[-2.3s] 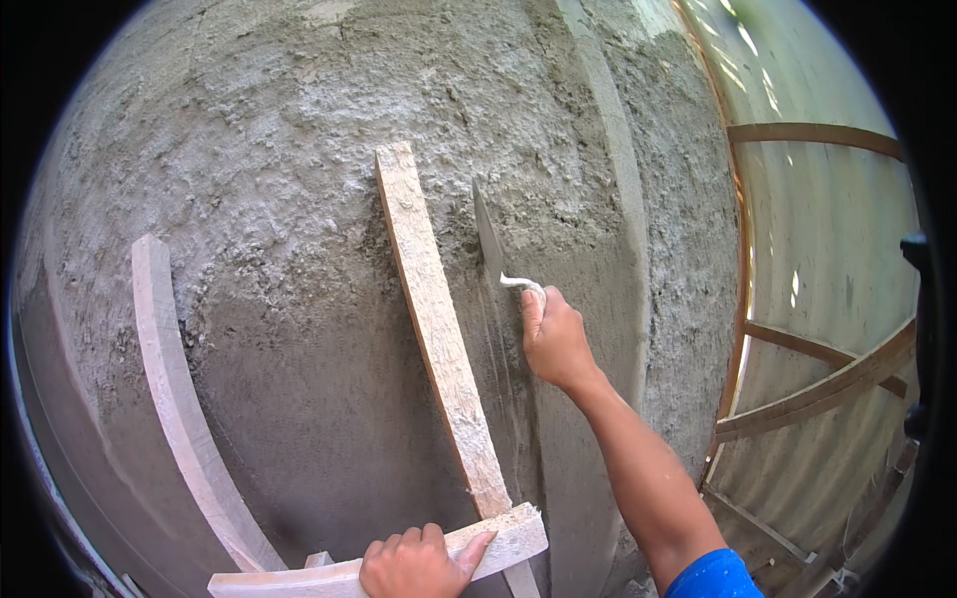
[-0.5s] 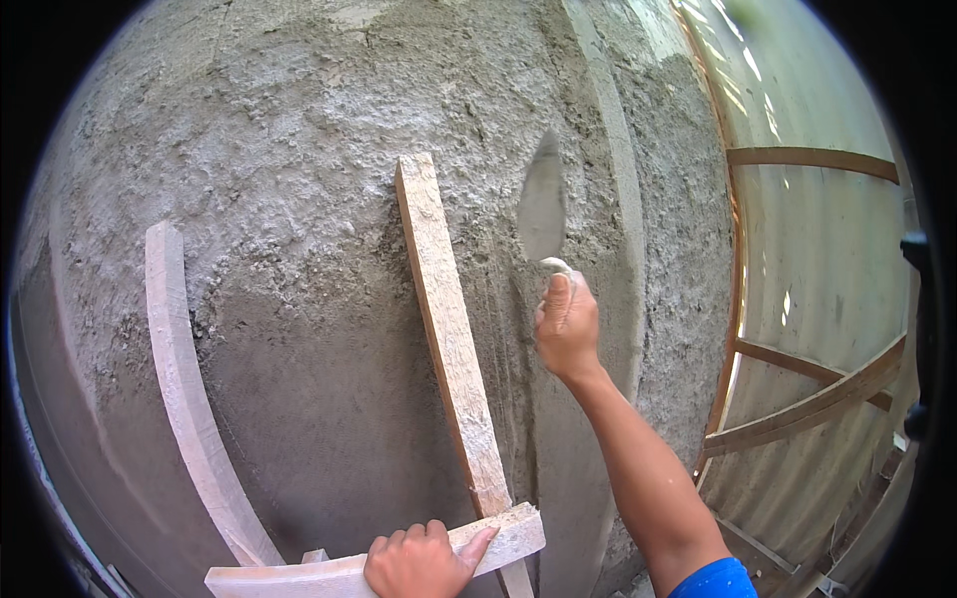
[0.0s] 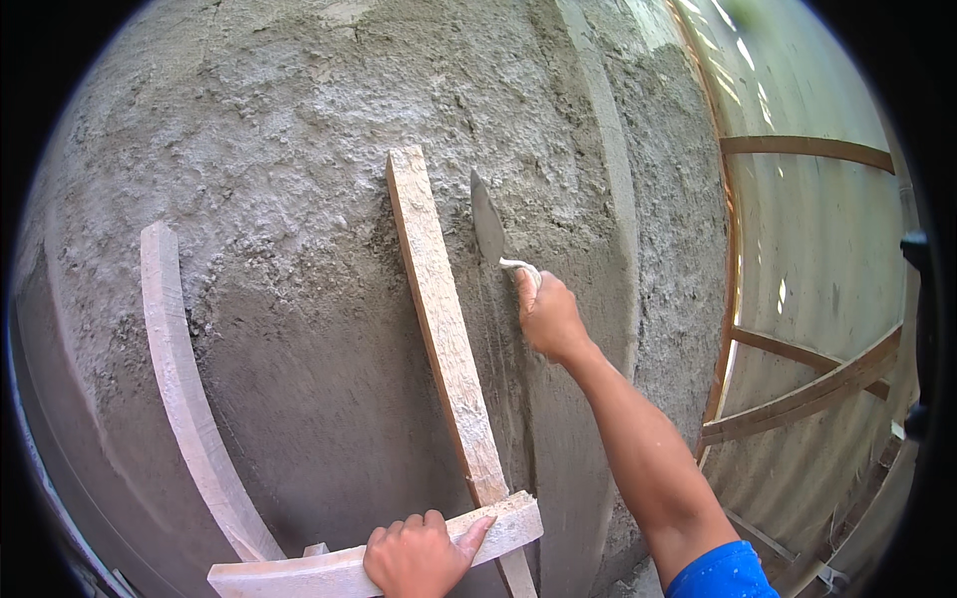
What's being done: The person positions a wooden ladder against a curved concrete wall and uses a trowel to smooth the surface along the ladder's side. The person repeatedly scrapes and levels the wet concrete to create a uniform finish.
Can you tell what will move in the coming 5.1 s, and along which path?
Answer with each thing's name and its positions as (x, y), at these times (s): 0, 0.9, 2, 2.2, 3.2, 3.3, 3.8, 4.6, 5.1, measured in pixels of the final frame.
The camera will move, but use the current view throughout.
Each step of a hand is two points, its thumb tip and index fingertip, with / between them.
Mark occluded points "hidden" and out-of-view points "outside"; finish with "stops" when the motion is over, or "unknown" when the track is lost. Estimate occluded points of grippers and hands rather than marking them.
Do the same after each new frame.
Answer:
pointed steel trowel with wooden handle: (490, 236) (545, 204) (531, 241) (513, 261) (563, 257) (518, 271) (498, 245) (524, 244) (521, 244)
right hand: (523, 264)/(537, 282) (533, 264)/(548, 284) (551, 285)/(554, 296) (546, 296)/(554, 306) (550, 302)/(559, 311) (548, 305)/(559, 313) (526, 297)/(536, 311) (537, 315)/(551, 317) (543, 296)/(559, 299)

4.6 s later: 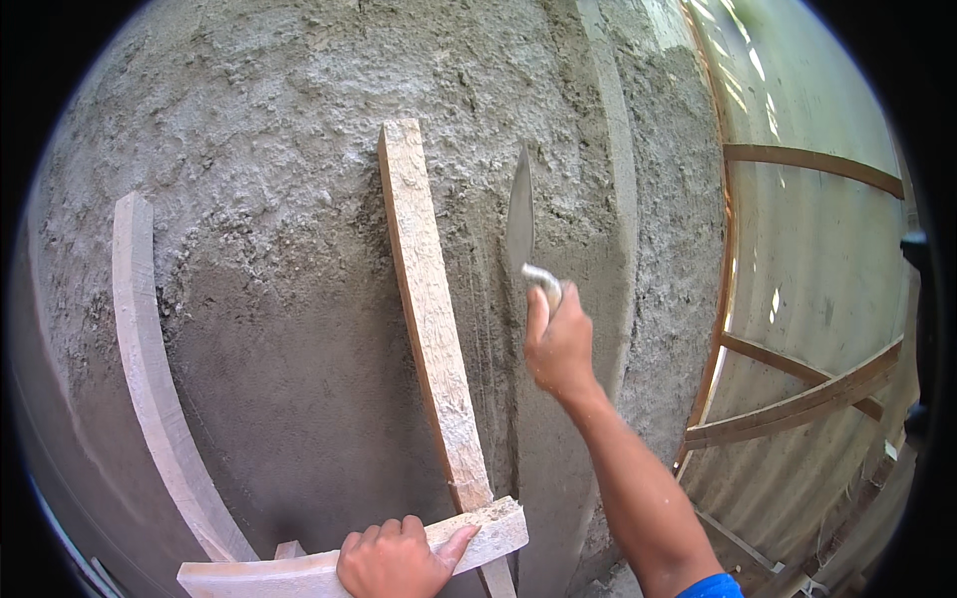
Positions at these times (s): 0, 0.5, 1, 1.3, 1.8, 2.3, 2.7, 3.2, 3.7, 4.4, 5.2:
pointed steel trowel with wooden handle: (520, 233) (516, 233) (519, 241) (529, 298) (535, 266) (558, 329) (501, 359) (508, 356) (507, 367) (576, 571) (575, 474)
right hand: (530, 309)/(545, 312) (537, 289)/(553, 294) (541, 305)/(558, 306) (540, 334)/(558, 334) (540, 351)/(554, 353) (529, 393)/(542, 392) (523, 403)/(543, 402) (523, 392)/(539, 391) (529, 404)/(542, 403) outside/(603, 596) (590, 544)/(602, 526)

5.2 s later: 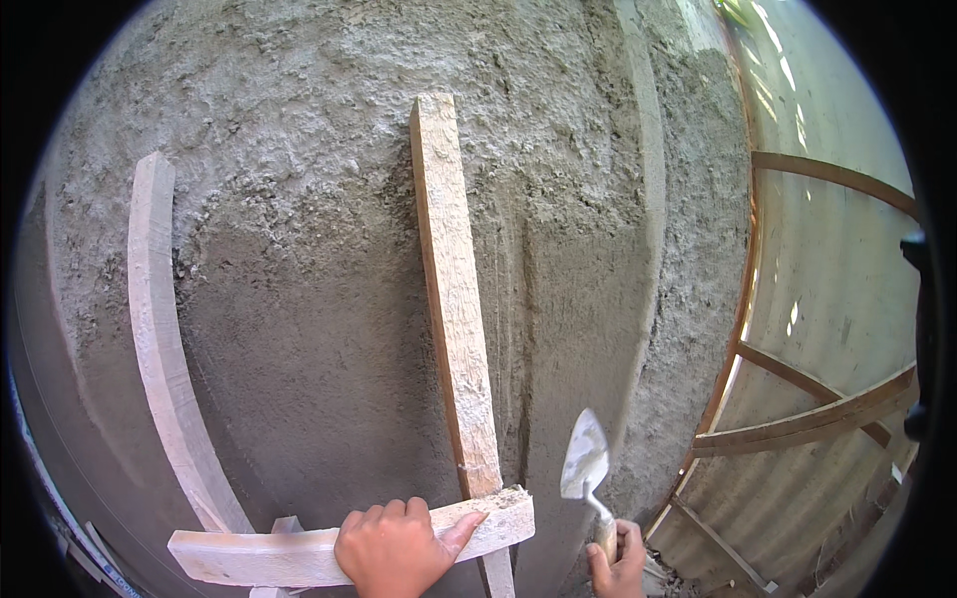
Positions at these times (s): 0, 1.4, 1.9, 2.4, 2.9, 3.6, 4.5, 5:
pointed steel trowel with wooden handle: (585, 469) (588, 248) (558, 226) (539, 216) (543, 212) (608, 203) (601, 176) (587, 155)
right hand: (594, 542)/(607, 525) (575, 326)/(579, 330) (573, 303)/(580, 312) (572, 274)/(582, 288) (575, 269)/(583, 286) (579, 283)/(583, 296) (571, 258)/(580, 277) (578, 237)/(583, 255)

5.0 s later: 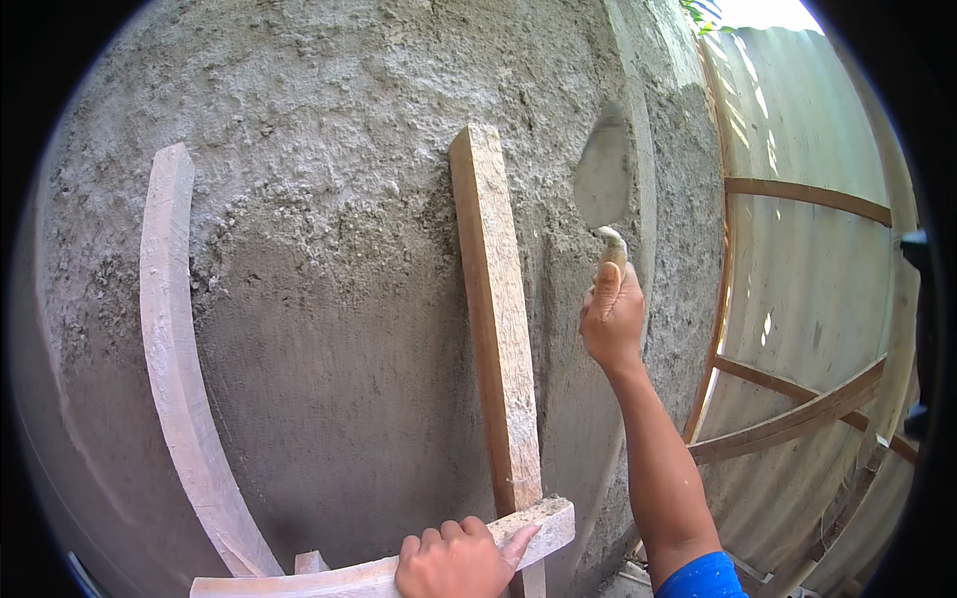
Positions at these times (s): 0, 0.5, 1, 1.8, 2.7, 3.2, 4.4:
pointed steel trowel with wooden handle: (601, 191) (613, 220) (606, 240) (590, 257) (584, 285) (550, 311) (607, 307)
right hand: (594, 265)/(593, 282) (588, 295)/(593, 311) (583, 314)/(586, 330) (591, 324)/(599, 333) (585, 346)/(596, 353) (569, 368)/(586, 373) (576, 372)/(589, 371)

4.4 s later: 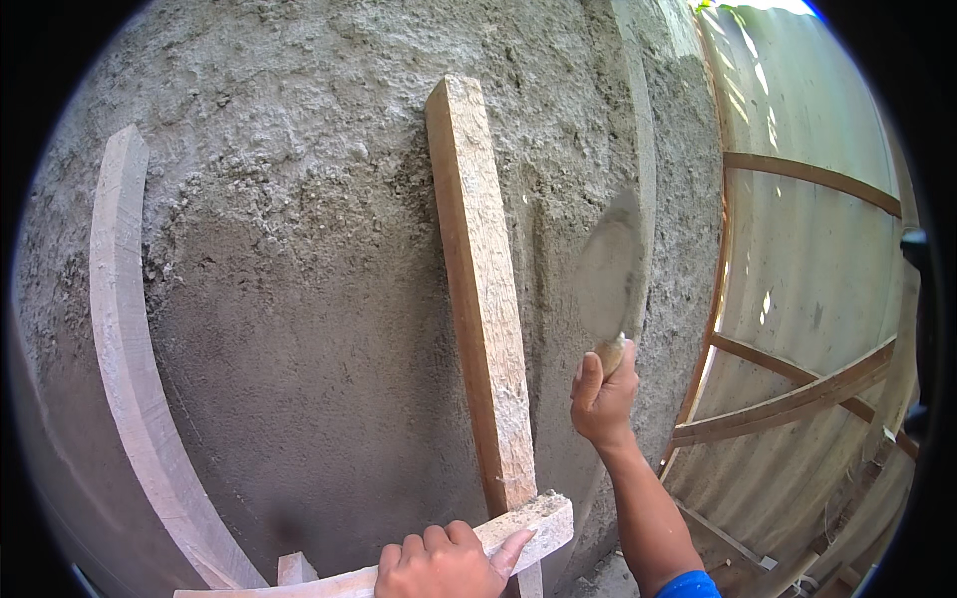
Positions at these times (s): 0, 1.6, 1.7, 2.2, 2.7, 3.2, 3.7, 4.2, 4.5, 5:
pointed steel trowel with wooden handle: (606, 281) (544, 337) (588, 355) (603, 362) (542, 346) (594, 345) (572, 345) (538, 339) (542, 327) (592, 347)
right hand: (572, 352)/(586, 351) (560, 397)/(575, 392) (566, 404)/(581, 398) (570, 406)/(584, 407) (556, 400)/(574, 399) (560, 391)/(574, 389) (560, 401)/(579, 399) (555, 393)/(571, 388) (558, 384)/(576, 383) (565, 391)/(583, 391)

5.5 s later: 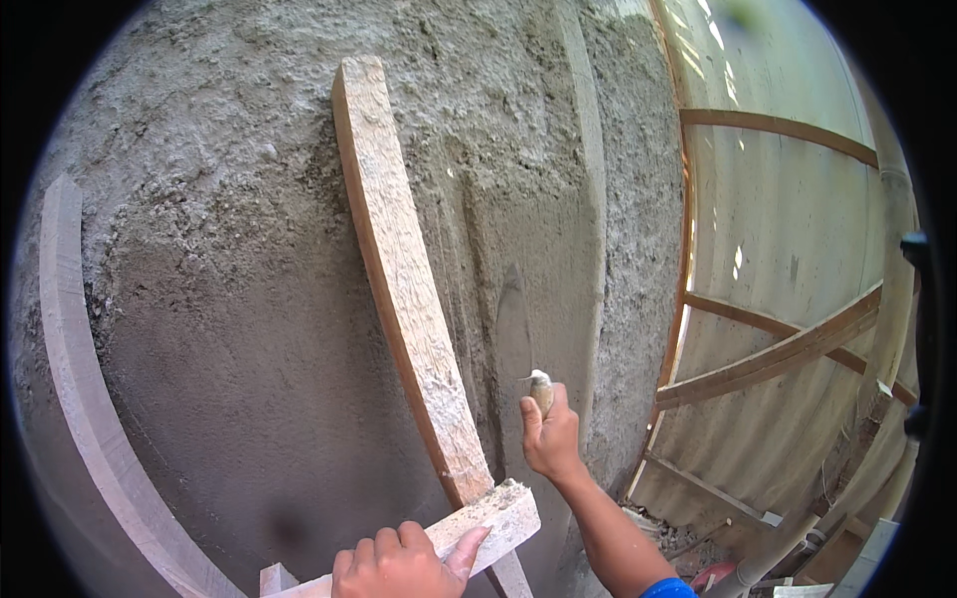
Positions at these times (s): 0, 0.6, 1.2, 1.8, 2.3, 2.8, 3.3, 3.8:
pointed steel trowel with wooden handle: (514, 338) (513, 371) (556, 370) (549, 381) (530, 388) (498, 388) (555, 397) (516, 363)
right hand: (524, 397)/(540, 396) (521, 422)/(535, 417) (526, 407)/(536, 405) (524, 420)/(537, 417) (526, 435)/(536, 425) (519, 428)/(533, 421) (517, 417)/(532, 413) (514, 417)/(529, 409)

